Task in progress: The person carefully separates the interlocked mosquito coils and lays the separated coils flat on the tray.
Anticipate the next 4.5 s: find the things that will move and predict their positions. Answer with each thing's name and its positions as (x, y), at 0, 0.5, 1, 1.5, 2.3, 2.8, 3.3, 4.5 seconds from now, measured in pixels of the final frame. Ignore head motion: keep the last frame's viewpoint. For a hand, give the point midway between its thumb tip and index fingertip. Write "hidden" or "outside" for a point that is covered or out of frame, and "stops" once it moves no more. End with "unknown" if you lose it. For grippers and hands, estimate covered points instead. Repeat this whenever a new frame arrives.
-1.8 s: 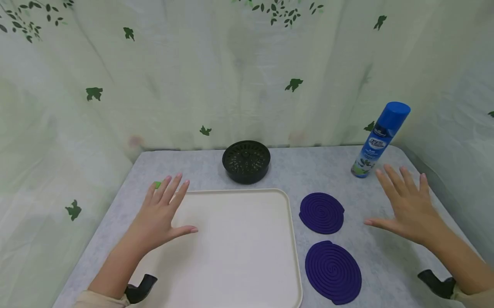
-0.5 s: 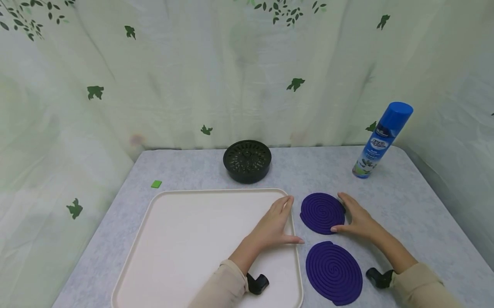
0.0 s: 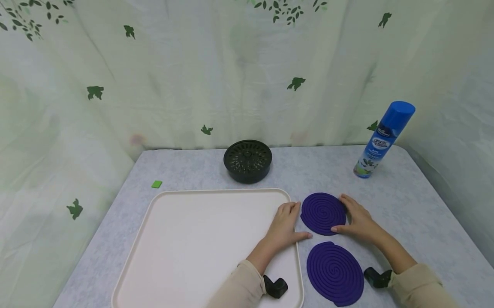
purple spiral mosquito coil: (323, 214) (321, 213) (318, 200) (292, 203) (277, 204) (275, 204) (277, 205) (268, 216)
purple spiral mosquito coil: (323, 214) (322, 213) (318, 200) (292, 203) (278, 204) (276, 204) (277, 205) (272, 219)
left hand: (298, 217) (297, 215) (290, 204) (261, 198) (248, 196) (247, 196) (247, 198) (242, 204)
right hand: (328, 212) (327, 205) (328, 194) (303, 197) (293, 204) (290, 203) (293, 202) (288, 210)

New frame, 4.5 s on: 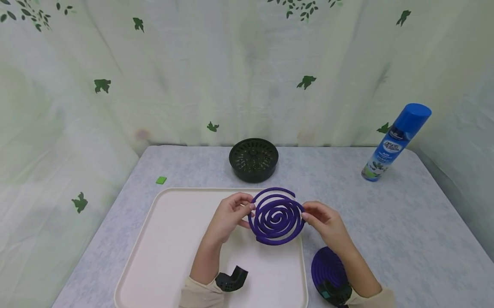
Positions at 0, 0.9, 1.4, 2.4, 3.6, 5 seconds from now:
purple spiral mosquito coil: (275, 216) (278, 214) (279, 212) (280, 211) (272, 207) (197, 211)
purple spiral mosquito coil: (279, 220) (282, 219) (283, 216) (283, 214) (277, 213) (261, 210)
left hand: (248, 204) (252, 205) (251, 203) (251, 203) (246, 198) (172, 205)
right hand: (295, 211) (291, 213) (294, 211) (293, 214) (286, 215) (270, 204)

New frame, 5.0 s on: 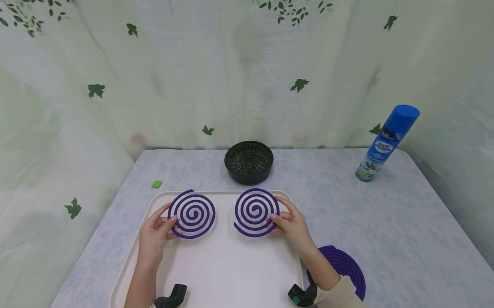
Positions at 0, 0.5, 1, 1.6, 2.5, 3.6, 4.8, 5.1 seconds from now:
purple spiral mosquito coil: (341, 270) (341, 270) (341, 270) (341, 270) (341, 270) (334, 276) (316, 256) (297, 239)
purple spiral mosquito coil: (341, 270) (341, 270) (341, 270) (341, 270) (341, 270) (335, 276) (317, 256) (298, 240)
left hand: (167, 209) (169, 215) (168, 222) (182, 211) (295, 268) (306, 277) (289, 243) (266, 224)
right hand: (265, 205) (263, 212) (261, 219) (276, 220) (331, 262) (330, 266) (316, 235) (300, 218)

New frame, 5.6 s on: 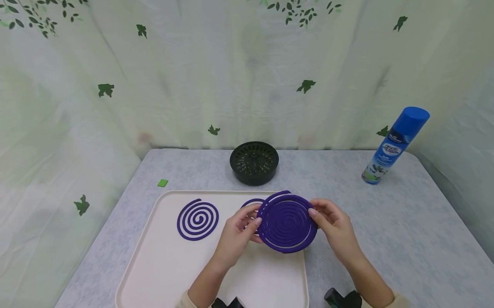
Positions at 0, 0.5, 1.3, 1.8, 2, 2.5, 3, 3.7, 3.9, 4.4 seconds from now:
purple spiral mosquito coil: (286, 222) (282, 220) (280, 219) (278, 217) stops
purple spiral mosquito coil: (288, 223) (284, 221) (282, 221) (281, 219) stops
left hand: (256, 213) (251, 210) (249, 210) (249, 210) (250, 210) (252, 211) (250, 210) (249, 209) stops
right hand: (303, 208) (297, 204) (296, 210) (294, 208) (294, 208) (292, 212) (290, 213) (290, 213) (287, 215) (285, 216)

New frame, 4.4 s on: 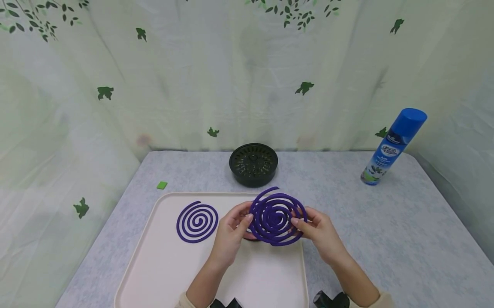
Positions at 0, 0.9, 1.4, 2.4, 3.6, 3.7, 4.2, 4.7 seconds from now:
purple spiral mosquito coil: (276, 217) (273, 219) (271, 218) (268, 235) (267, 225) (267, 223) (267, 218) (267, 219)
purple spiral mosquito coil: (279, 219) (278, 222) (278, 220) (272, 233) (273, 224) (273, 221) (273, 216) (273, 216)
left hand: (246, 209) (246, 208) (243, 210) (244, 222) (241, 212) (239, 211) stops
right hand: (284, 217) (282, 216) (285, 212) (275, 228) (279, 221) (279, 220) (279, 219) (282, 213)

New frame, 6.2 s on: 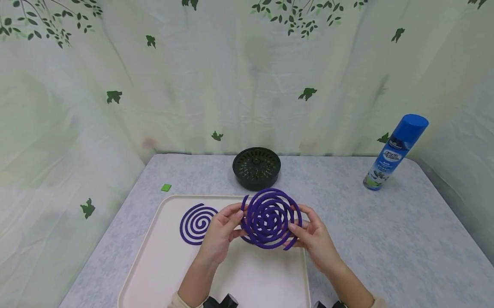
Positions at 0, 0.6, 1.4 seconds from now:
purple spiral mosquito coil: (200, 224) (200, 224) (213, 239)
purple spiral mosquito coil: (274, 218) (276, 219) (282, 240)
left hand: (238, 209) (235, 205) (182, 228)
right hand: (283, 215) (289, 211) (294, 232)

